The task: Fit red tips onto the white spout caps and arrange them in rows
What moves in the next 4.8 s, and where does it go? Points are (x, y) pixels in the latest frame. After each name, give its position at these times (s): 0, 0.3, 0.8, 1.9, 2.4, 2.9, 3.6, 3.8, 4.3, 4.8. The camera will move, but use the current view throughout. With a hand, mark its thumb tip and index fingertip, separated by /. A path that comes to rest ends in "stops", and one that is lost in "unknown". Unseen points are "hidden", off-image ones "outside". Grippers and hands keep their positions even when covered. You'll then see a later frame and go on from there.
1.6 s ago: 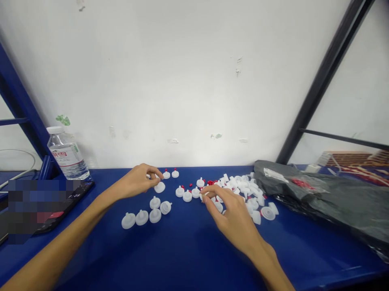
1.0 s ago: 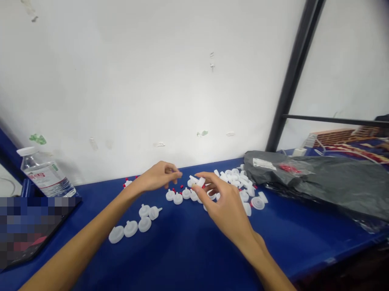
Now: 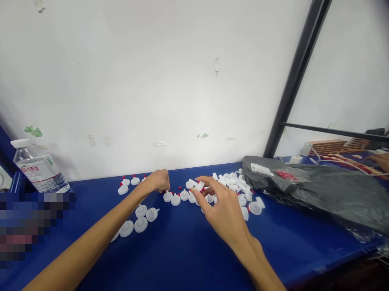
white spout cap: (198, 187) (198, 184) (202, 183) (211, 179) stops
small red tip: (173, 175) (173, 171) (194, 169) (207, 170) (208, 169) hidden hidden hidden hidden hidden
left hand: (166, 190)/(167, 191) (170, 176)/(173, 176) (198, 169)/(197, 168) (211, 174)/(211, 171) (213, 170)/(212, 166) (215, 168)/(209, 171) (214, 170)/(208, 172) (214, 171)/(207, 173) (213, 171)/(208, 173) (216, 170)/(210, 170)
right hand: (197, 191)/(195, 182) (197, 190)/(200, 174) (199, 187)/(202, 179) (207, 181)/(212, 175) (206, 181)/(213, 178) (207, 179)/(214, 177) stops

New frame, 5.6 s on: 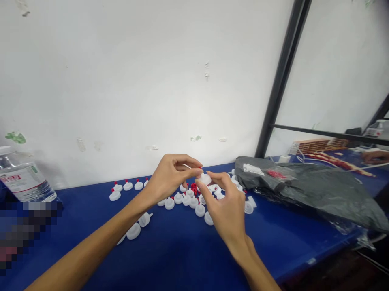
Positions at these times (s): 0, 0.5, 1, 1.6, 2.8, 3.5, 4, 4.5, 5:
white spout cap: (205, 179) (205, 180) (204, 179) (198, 177) (130, 194) (132, 194) (132, 193) (130, 194) hidden
left hand: (206, 172)/(202, 170) (205, 169)/(199, 166) (197, 154)/(194, 168) (199, 172)/(200, 169) (126, 190)/(129, 186) (129, 194)/(131, 189) (129, 192)/(130, 189) (125, 195)/(129, 190) (140, 198)/(132, 199)
right hand: (200, 183)/(207, 177) (200, 182)/(206, 177) (200, 183)/(206, 176) (195, 185)/(205, 173) (198, 189)/(193, 188) (197, 190)/(193, 189) stops

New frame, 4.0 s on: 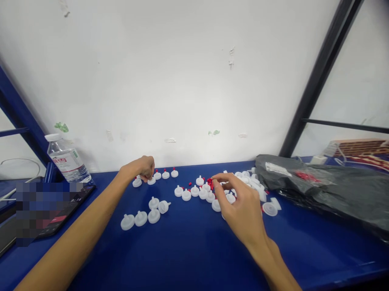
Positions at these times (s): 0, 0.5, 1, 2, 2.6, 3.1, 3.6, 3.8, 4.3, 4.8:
white spout cap: (154, 204) (154, 204) (154, 204) (210, 181) (209, 183) (210, 183) (210, 184) (209, 184) (212, 182) (213, 182)
small red tip: hidden hidden hidden hidden hidden (185, 187) (186, 178) (186, 174) (204, 171) (206, 173)
left hand: (149, 180)/(151, 177) (146, 182)/(149, 178) (160, 186)/(153, 186) (206, 176)/(206, 178) (182, 186)/(184, 186) (183, 187)/(183, 188) (182, 185)/(184, 186) (185, 177)/(187, 178) (204, 172)/(205, 172) (206, 175)/(208, 175)
right hand: (217, 183)/(213, 182) (217, 184)/(212, 183) (216, 186)/(211, 183) (209, 185)/(209, 176) (209, 187)/(208, 178) (209, 187)/(208, 178) (208, 188)/(208, 179) (208, 188)/(208, 179) (211, 184)/(212, 177) (210, 185)/(211, 176)

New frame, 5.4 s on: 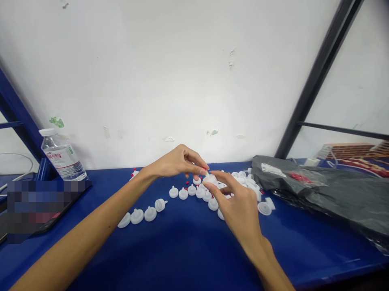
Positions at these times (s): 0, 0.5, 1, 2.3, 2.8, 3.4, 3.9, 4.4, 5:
white spout cap: (210, 179) (171, 173) (159, 179) (153, 179) stops
white spout cap: (174, 192) (174, 192) (174, 192) (174, 192) (212, 179) stops
small red tip: (207, 171) hidden hidden hidden hidden (154, 172) hidden hidden hidden
small red tip: (187, 183) (187, 183) (187, 183) (187, 183) (187, 183) (188, 182) (191, 164) (202, 169) (205, 172)
left hand: (209, 175)/(209, 173) (171, 170)/(173, 170) (156, 177)/(158, 177) (174, 189)/(174, 189) (209, 173)/(208, 175) (188, 183)/(190, 184) (192, 165)/(191, 168) (201, 169)/(204, 172) (206, 173)/(207, 175)
right hand: (207, 183)/(210, 175) (217, 180)/(217, 163) (217, 182)/(214, 169) (215, 184)/(208, 181) (208, 184)/(208, 175) (209, 184)/(209, 174) (209, 184)/(209, 172) stops

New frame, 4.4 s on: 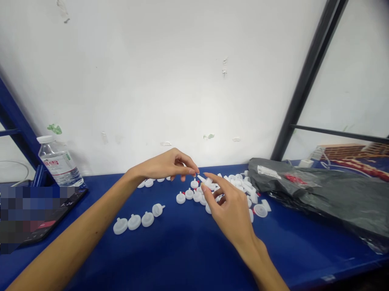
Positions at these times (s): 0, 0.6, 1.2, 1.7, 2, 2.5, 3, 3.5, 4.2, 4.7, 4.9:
white spout cap: (207, 184) (208, 183) (207, 181) (207, 182) (178, 177) (162, 184) (159, 182) hidden hidden hidden (159, 182)
white spout cap: (181, 198) (181, 198) (181, 198) (181, 198) (181, 198) (181, 198) (181, 198) (180, 199) (208, 186) stops
small red tip: (184, 192) (184, 192) (184, 192) (184, 192) (184, 192) (184, 192) (184, 192) (184, 192) (184, 192) (191, 185) (194, 182)
left hand: (197, 173)/(199, 176) (201, 176)/(203, 179) (204, 176)/(203, 180) (203, 179)/(201, 182) (179, 175)/(176, 178) (159, 182)/(161, 183) (164, 176)/(165, 173) (182, 196)/(178, 195) (187, 190)/(188, 189) (182, 185)/(184, 186) (189, 168)/(191, 168)
right hand: (206, 186)/(204, 175) (205, 186)/(204, 175) (204, 186)/(207, 175) (204, 186)/(206, 174) (212, 184)/(209, 175) (213, 185)/(207, 181) (213, 185)/(207, 183) (212, 186)/(206, 183) (204, 188)/(204, 181) (204, 188)/(204, 180) (203, 188)/(205, 176)

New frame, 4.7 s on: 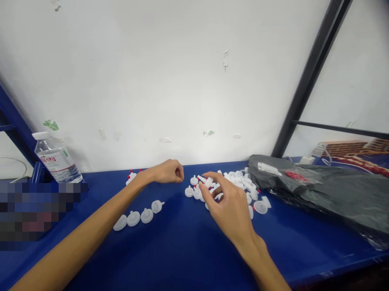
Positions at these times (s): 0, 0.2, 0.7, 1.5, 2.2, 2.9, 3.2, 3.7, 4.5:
white spout cap: (207, 183) (206, 182) (206, 182) (209, 181) (206, 176) (169, 179) (169, 178) hidden hidden
small red tip: (190, 182) (193, 179) (199, 172) (204, 173) (204, 168) hidden hidden hidden hidden
left hand: (181, 182)/(183, 182) (188, 164)/(191, 165) (199, 173)/(202, 172) (203, 176)/(206, 175) (204, 171)/(203, 169) (168, 176)/(171, 176) (169, 173)/(172, 171) (164, 206)/(161, 202) (169, 204)/(171, 206)
right hand: (203, 185)/(203, 177) (202, 184)/(204, 173) (202, 183)/(204, 176) (202, 183)/(205, 173) (207, 180)/(225, 157) (217, 178)/(219, 162) (217, 179)/(215, 166) (215, 179)/(212, 169) (213, 179)/(209, 173)

